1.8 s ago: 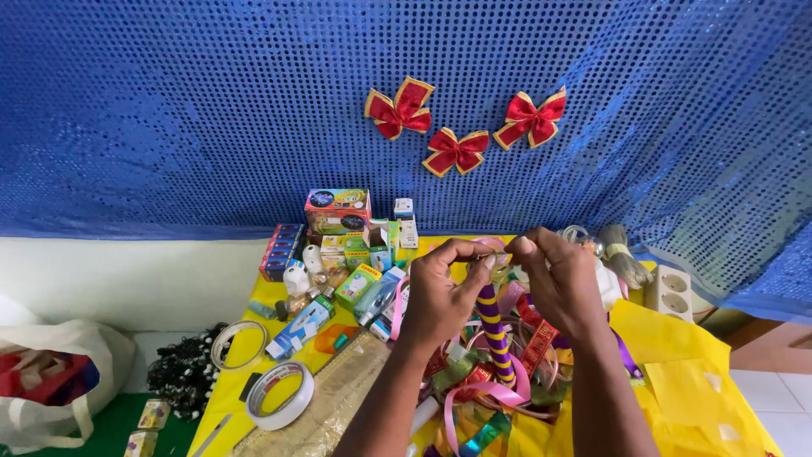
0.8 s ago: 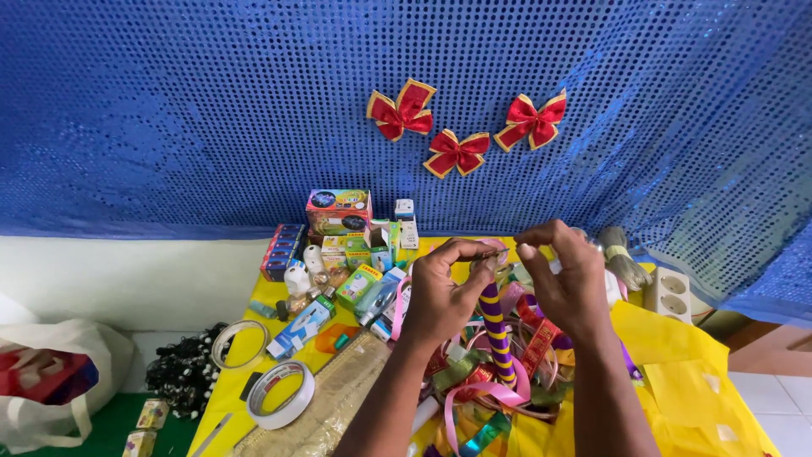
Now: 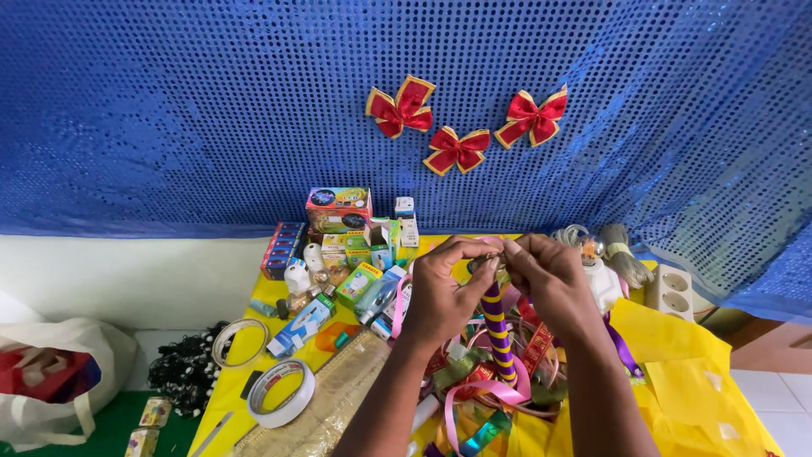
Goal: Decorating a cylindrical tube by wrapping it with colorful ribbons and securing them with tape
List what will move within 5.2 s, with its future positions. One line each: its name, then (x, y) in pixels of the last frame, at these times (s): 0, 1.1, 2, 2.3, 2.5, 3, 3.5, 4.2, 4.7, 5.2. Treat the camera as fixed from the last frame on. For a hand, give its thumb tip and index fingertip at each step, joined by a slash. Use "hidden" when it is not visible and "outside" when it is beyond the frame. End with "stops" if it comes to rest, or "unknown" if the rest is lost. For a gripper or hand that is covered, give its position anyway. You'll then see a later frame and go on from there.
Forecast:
left hand: (496, 260)/(500, 252) (495, 257)/(498, 248) (493, 258)/(496, 251) (491, 256)/(500, 250) (493, 257)/(500, 250) (489, 255)/(495, 252) (486, 255)/(491, 253) (493, 256)/(499, 252) (479, 250)/(488, 246) (481, 253)/(488, 249)
right hand: (515, 243)/(505, 265) (520, 233)/(509, 245) (507, 249)/(506, 250) (508, 243)/(506, 249) (512, 240)/(507, 251) (517, 241)/(502, 246) (513, 242)/(495, 241) (507, 243)/(512, 266) (521, 232)/(517, 259) (497, 245)/(496, 249)

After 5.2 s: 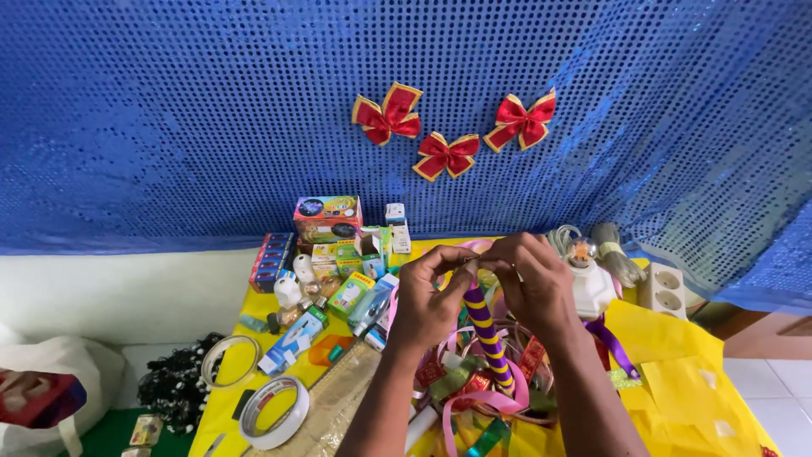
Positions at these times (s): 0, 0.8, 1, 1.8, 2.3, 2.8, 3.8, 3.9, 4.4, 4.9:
left hand: (473, 267)/(480, 262) (490, 266)/(495, 260) (493, 268)/(495, 264) stops
right hand: (489, 258)/(487, 262) (504, 244)/(507, 269) (509, 245)/(505, 276) (503, 257)/(499, 261) (505, 250)/(508, 267) (518, 243)/(516, 259) (506, 258)/(512, 279) (511, 255)/(519, 283) (525, 246)/(519, 263) (502, 259)/(497, 258)

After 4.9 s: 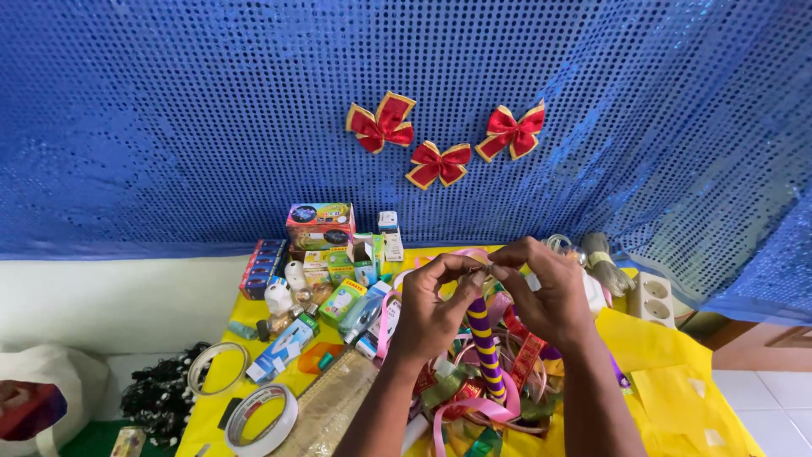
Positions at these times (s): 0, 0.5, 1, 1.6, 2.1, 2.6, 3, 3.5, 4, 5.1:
small green lamp socket with wires: hidden hidden hidden hidden hidden hidden hidden hidden (493, 285) (457, 247)
left hand: (480, 277)/(485, 272) (484, 277)/(489, 271) (486, 276)/(483, 269) (481, 275)/(475, 273) (481, 278)/(477, 270) (484, 270)/(482, 266) (484, 273)/(479, 267) (498, 277)/(486, 260) (459, 256)/(483, 293) (475, 270)/(461, 230)
right hand: (495, 264)/(490, 263) (497, 259)/(497, 270) (507, 265)/(502, 288) (500, 258)/(497, 255) (494, 258)/(496, 267) (504, 256)/(500, 288) (495, 258)/(497, 269) (509, 249)/(502, 282) (506, 248)/(502, 283) (496, 255)/(492, 287)

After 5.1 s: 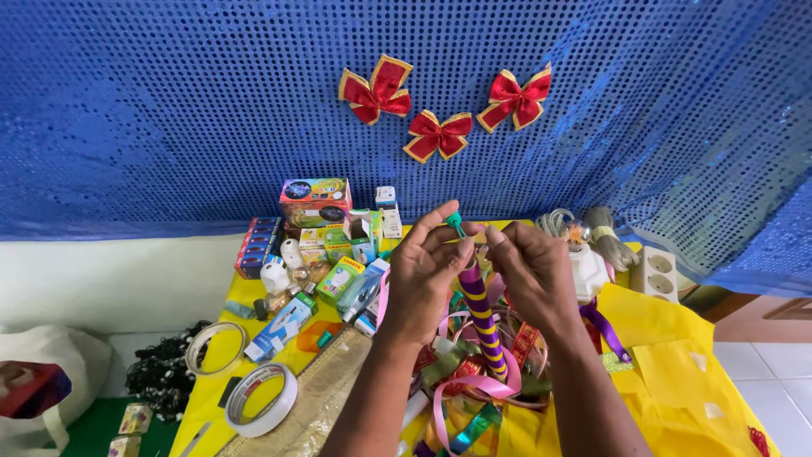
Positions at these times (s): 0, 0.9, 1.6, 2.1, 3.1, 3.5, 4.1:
small green lamp socket with wires: (454, 221) (447, 212) (449, 212) (455, 215) (439, 210) (429, 213) (419, 220)
left hand: (473, 245)/(459, 204) (463, 236)/(445, 195) (464, 247)/(444, 194) (470, 262)/(454, 205) (447, 236)/(432, 192) (455, 232)/(407, 198) (456, 238)/(407, 198)
right hand: (496, 229)/(491, 263) (483, 239)/(481, 249) (487, 239)/(485, 254) (483, 238)/(480, 249) (471, 246)/(471, 251) (474, 241)/(476, 249) (482, 236)/(485, 245)

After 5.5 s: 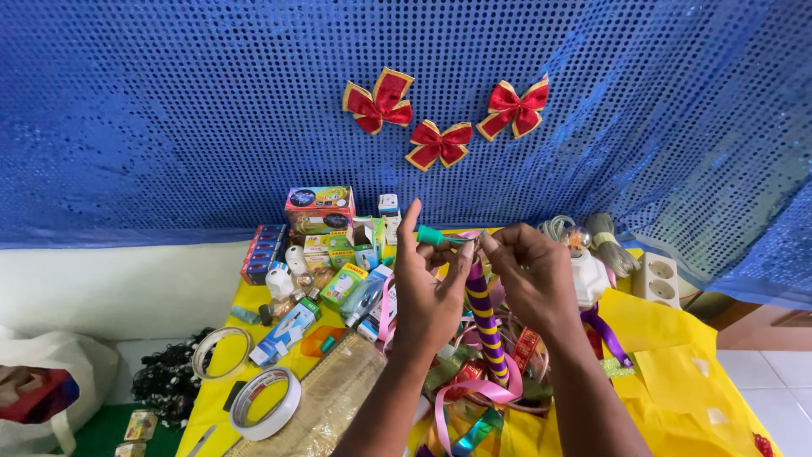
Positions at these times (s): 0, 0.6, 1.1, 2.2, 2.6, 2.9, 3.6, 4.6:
purple and yellow striped tube: (485, 317) (482, 318) (477, 311) (542, 303) (527, 294) (496, 307) (491, 295) (492, 281)
small green lamp socket with wires: (430, 236) (422, 230) (416, 230) (503, 270) (493, 261) (458, 231) (449, 220) (456, 214)
left hand: (473, 249)/(418, 202) (462, 244)/(413, 202) (463, 244)/(397, 205) (559, 440)/(566, 288) (544, 398)/(555, 270) (501, 290)/(498, 222) (472, 267)/(469, 221) outside
right hand: (485, 241)/(488, 254) (489, 235)/(483, 259) (598, 150)/(546, 171) (779, 18)/(737, 43) outside/(803, 75) (578, 156)/(563, 182) (474, 271)/(475, 260) (468, 247)/(488, 245)

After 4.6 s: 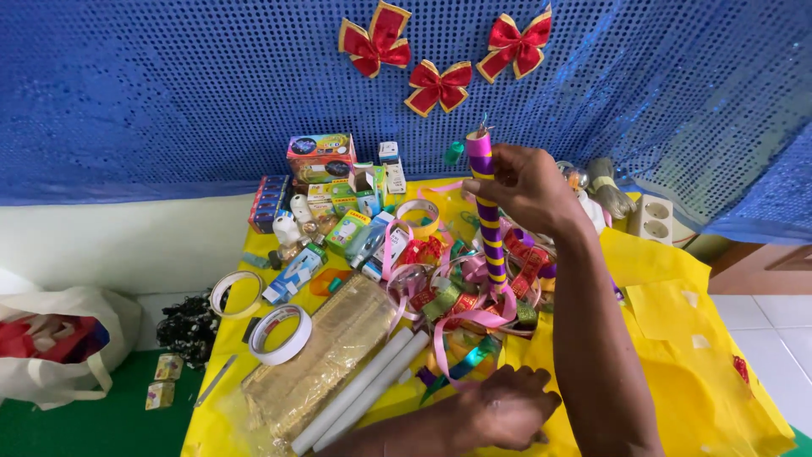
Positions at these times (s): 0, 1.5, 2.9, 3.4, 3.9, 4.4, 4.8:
purple and yellow striped tube: (488, 218) (443, 269) stops
small green lamp socket with wires: (454, 154) (373, 228) (353, 244) stops
shiny teal ribbon: (469, 361) (469, 361) (469, 361) (437, 379) (424, 419) (519, 286) (508, 307)
left hand: (543, 439)/(543, 408) (413, 249)/(382, 220) (412, 262)/(369, 230) (412, 262)/(375, 232) (410, 261)/(386, 234) (411, 260)/(377, 233) (410, 259)/(376, 233)
right hand: (465, 186)/(485, 183) (490, 299)/(485, 284) (474, 329)/(467, 324) (469, 361)/(467, 368) (423, 400)/(421, 390) (536, 289)/(531, 288) (527, 309)/(520, 301)

